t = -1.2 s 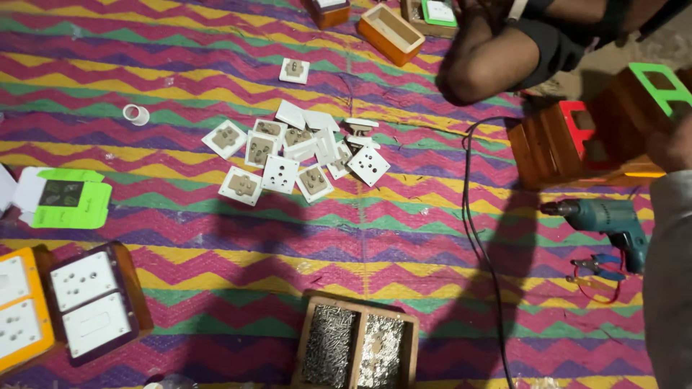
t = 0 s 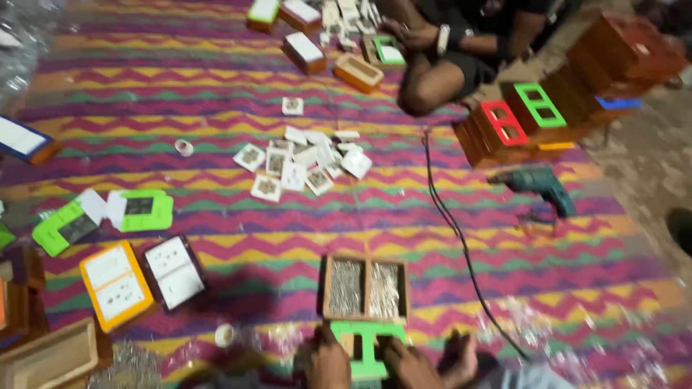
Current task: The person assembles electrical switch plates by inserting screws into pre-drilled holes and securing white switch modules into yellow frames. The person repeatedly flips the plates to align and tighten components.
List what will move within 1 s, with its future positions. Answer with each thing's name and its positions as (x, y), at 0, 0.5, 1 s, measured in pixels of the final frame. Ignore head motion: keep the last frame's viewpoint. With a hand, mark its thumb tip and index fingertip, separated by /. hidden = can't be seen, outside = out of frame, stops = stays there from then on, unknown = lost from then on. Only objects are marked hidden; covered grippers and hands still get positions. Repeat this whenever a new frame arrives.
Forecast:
wooden switch box with green frame: (367, 348) (378, 331) (377, 331)
left hand: (335, 334)/(317, 315) (359, 331)/(343, 305) (357, 330)/(338, 304)
right hand: (384, 363)/(379, 351) (390, 343)/(390, 332) (400, 355)/(394, 343)

